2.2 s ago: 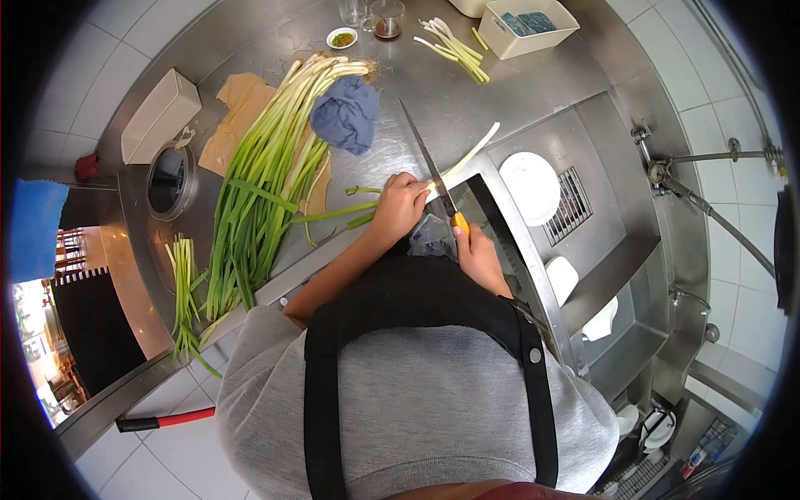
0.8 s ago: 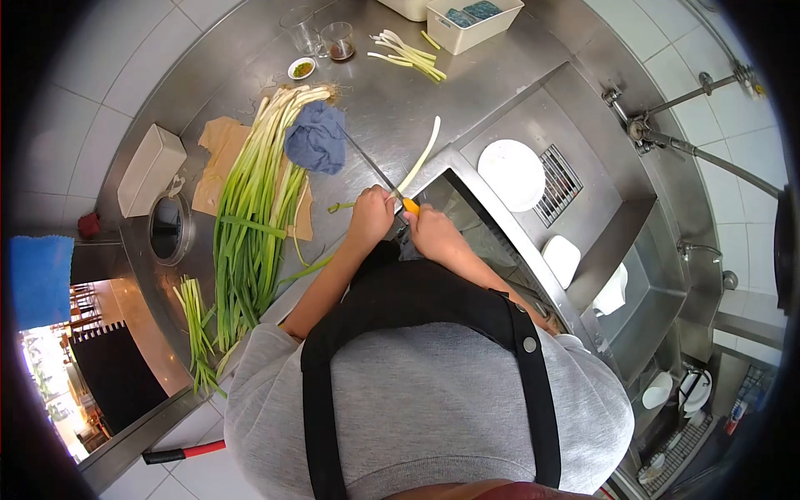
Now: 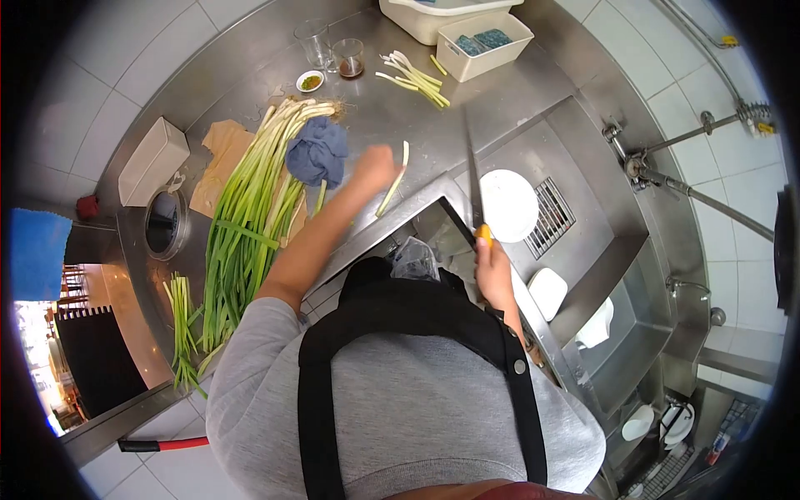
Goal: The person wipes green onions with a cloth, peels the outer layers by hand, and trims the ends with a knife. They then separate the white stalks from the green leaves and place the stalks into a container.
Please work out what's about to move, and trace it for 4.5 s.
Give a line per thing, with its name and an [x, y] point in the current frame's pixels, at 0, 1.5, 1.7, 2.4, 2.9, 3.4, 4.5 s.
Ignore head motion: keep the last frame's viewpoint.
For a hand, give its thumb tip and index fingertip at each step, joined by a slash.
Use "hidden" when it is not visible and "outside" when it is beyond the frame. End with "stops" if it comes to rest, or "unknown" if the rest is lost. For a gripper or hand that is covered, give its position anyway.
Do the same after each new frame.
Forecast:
knife with orange handle: [476, 197] [332, 116] [340, 117] [379, 123] stops
blue-gray cloth: [318, 151] [318, 151] [318, 151] [320, 145] [414, 73] [450, 118] [402, 194]
leafy green onion top: [318, 204] [310, 223] [311, 223] [195, 211] [144, 309] [151, 305] hidden
left hand: [402, 170]/[386, 164] [315, 231]/[303, 226] [314, 232]/[301, 228] [198, 235]/[193, 234] [146, 308]/[146, 305] [151, 300]/[148, 296] [268, 175]/[261, 177]
right hand: [482, 240]/[480, 249] [344, 136]/[355, 120] [356, 137]/[366, 123] [317, 138]/[324, 121] [408, 48]/[394, 34] [434, 107]/[424, 91] [410, 165]/[392, 171]

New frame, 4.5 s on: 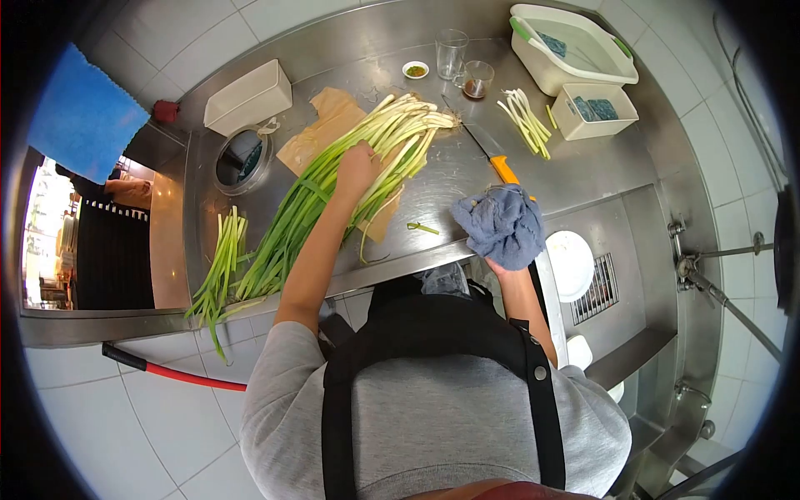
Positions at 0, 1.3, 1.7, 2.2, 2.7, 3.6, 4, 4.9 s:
knife with orange handle: [489, 150] [489, 150] [492, 155] [548, 232] [530, 245] [526, 230] stops
blue-gray cloth: [501, 225] [474, 183] [429, 172] stops
handful of green onions: [350, 179] [366, 142] [361, 172] [413, 222] [417, 238] [418, 240] [413, 241] [410, 243]
left hand: [377, 157]/[369, 156] [425, 101]/[410, 79] [436, 122]/[423, 95] [491, 235]/[499, 221] [512, 234]/[519, 219] stops
right hand: [524, 203]/[509, 202] [475, 168]/[470, 161] [502, 169]/[519, 167] [550, 265]/[536, 278] [521, 286]/[515, 297] [518, 261]/[519, 277] stops

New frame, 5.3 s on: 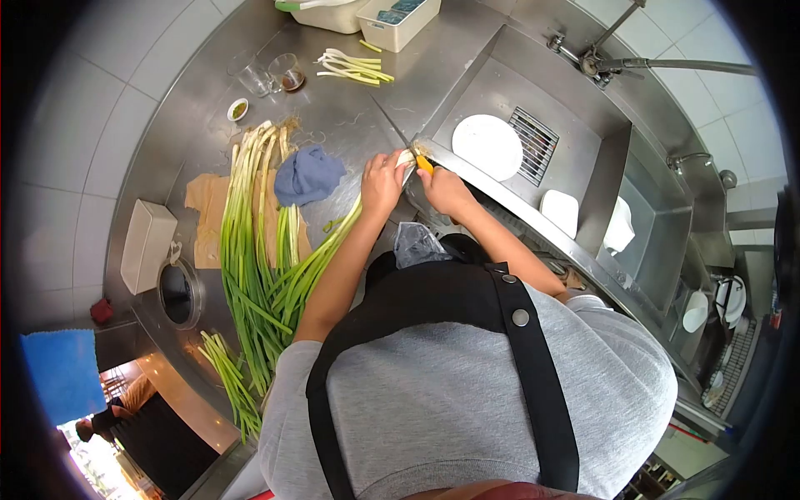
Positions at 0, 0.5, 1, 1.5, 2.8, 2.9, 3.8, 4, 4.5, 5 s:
knife with orange handle: [408, 144] [429, 135] [399, 112] hidden [371, 120] [386, 120] [381, 120] [365, 119] [295, 162] [295, 162]
blue-gray cloth: [308, 175] [308, 175] [308, 175] [308, 175] [308, 175] [308, 175] [308, 175] [308, 175] [289, 188] [264, 186]
handful of green onions: [328, 247] [313, 242] [295, 204] [206, 314] [210, 293] [248, 257] [257, 271] stops
single long green onion: hidden hidden hidden hidden hidden hidden [299, 195] [268, 188] [229, 204] [255, 198]
left hand: [402, 166]/[400, 151] [399, 159]/[392, 145] [376, 144]/[367, 140] [332, 142]/[324, 122] [325, 126]/[308, 120] [359, 136]/[344, 125] [306, 200]/[299, 201] [274, 195]/[270, 196] [234, 213]/[235, 201] [267, 189]/[256, 185]
right hand: [420, 168]/[434, 182] [438, 162]/[446, 178] [425, 128]/[434, 115] [332, 147]/[310, 119] [369, 142]/[380, 116] [397, 131]/[411, 113] [418, 133]/[430, 123] [399, 122]/[409, 108] [296, 182]/[290, 157] [267, 179]/[257, 173]

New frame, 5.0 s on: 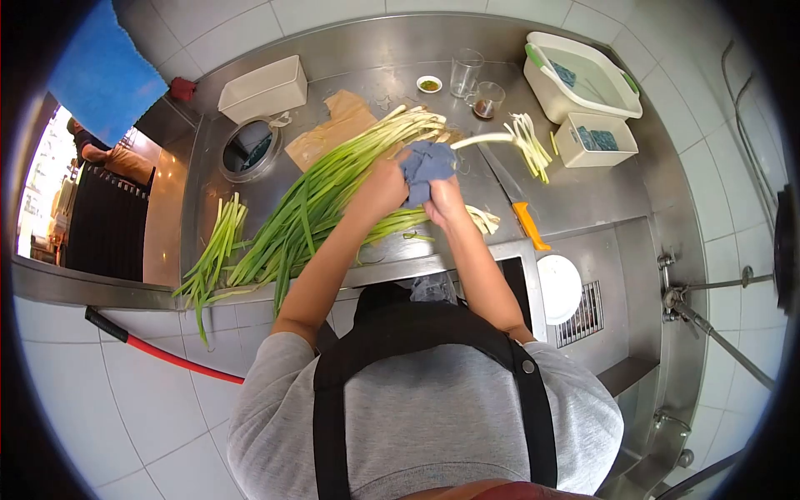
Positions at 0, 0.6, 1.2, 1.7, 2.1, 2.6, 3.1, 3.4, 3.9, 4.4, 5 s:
blue-gray cloth: [426, 169] [486, 124] [426, 189] stops
single long green onion: [402, 165] [350, 209] [363, 186] [379, 188] [350, 187] [327, 180] [354, 184] [392, 186] [385, 199] [360, 227] [368, 219]
thin strip of onion peel: hidden hidden hidden hidden [503, 133] hidden hidden hidden [445, 118] [513, 128] [447, 140]
left hand: [420, 170]/[414, 158] [339, 217]/[337, 224] [357, 195]/[351, 198] [374, 199]/[365, 202] [341, 200]/[338, 204] [318, 198]/[320, 203] [345, 189]/[350, 207] [374, 200]/[379, 214] [366, 211]/[374, 230] [330, 245]/[334, 263] [337, 234]/[340, 252]
right hand: [425, 164]/[420, 151] [495, 116]/[488, 108] [390, 151]/[387, 169] [399, 158]/[405, 179] [545, 125]/[533, 136] [583, 133]/[566, 141] [453, 157]/[467, 160] [408, 154]/[415, 171] [430, 151]/[428, 163] [563, 100]/[554, 114] [439, 144]/[432, 156]

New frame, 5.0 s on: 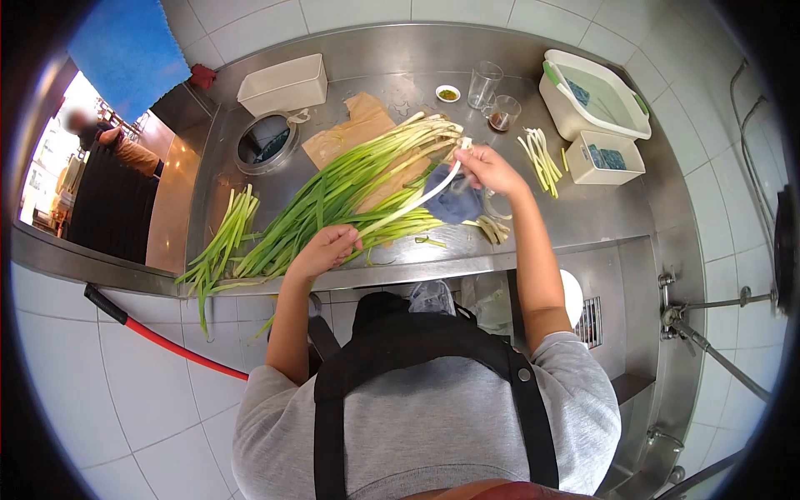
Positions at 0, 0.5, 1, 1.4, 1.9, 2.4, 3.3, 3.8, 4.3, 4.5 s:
single long green onion: [388, 219] [381, 219] [368, 209] [395, 219] [386, 197] [389, 197] [403, 202] [405, 207] [411, 222] [394, 210]
thin strip of onion peel: [470, 147] [507, 139] [503, 194] stops
left hand: [356, 231]/[357, 249] [349, 232]/[349, 249] [344, 227]/[346, 241] [388, 233]/[389, 243] [397, 187]/[399, 200] [398, 189]/[400, 201] [420, 195]/[419, 205] [412, 205]/[415, 223] [414, 221]/[413, 243] [396, 212]/[402, 232]
right hand: [461, 151]/[453, 163] [532, 110]/[528, 129] [499, 179]/[511, 161] [443, 164]/[436, 167] [447, 170]/[455, 168] [479, 151]/[477, 163] [441, 183]/[436, 189] [451, 179]/[444, 173] [465, 210]/[483, 193] [482, 163]/[503, 163]

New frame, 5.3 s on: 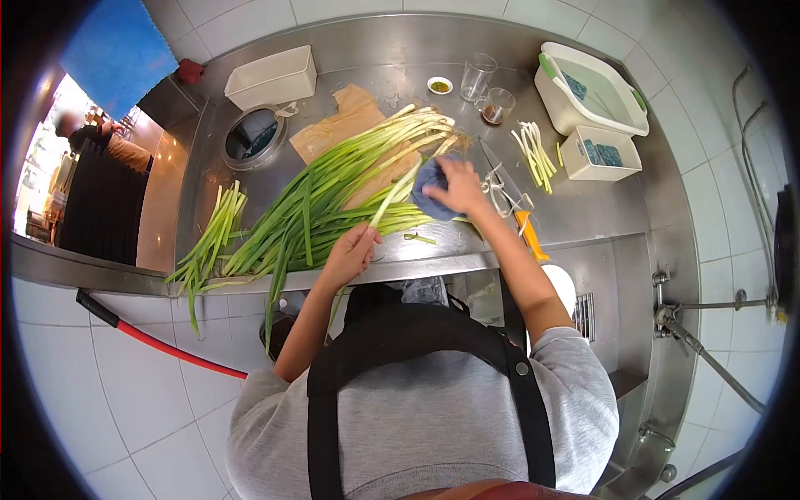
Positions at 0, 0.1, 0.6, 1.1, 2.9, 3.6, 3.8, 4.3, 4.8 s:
blue-gray cloth: [436, 189] [440, 187] [512, 153] [428, 187] [415, 192] [406, 206] [463, 190] [390, 186] [390, 186]
single long green onion: [381, 210] [373, 197] [366, 170] [409, 190] [115, 247] [408, 182] [396, 192] [294, 171] [342, 159]
left hand: [372, 229]/[378, 243] [364, 221]/[371, 235] [361, 187]/[375, 199] [404, 202]/[401, 206] [60, 185]/[73, 184] [402, 194]/[398, 196] [368, 210]/[358, 218] [287, 191]/[294, 191] [334, 174]/[341, 182]
right hand: [434, 180]/[446, 158] [438, 193]/[444, 167] [543, 136]/[504, 119] [438, 157]/[429, 155] [408, 181]/[398, 177] [421, 176]/[412, 171] [494, 147]/[473, 146] [454, 169]/[477, 158] [537, 235]/[548, 222]

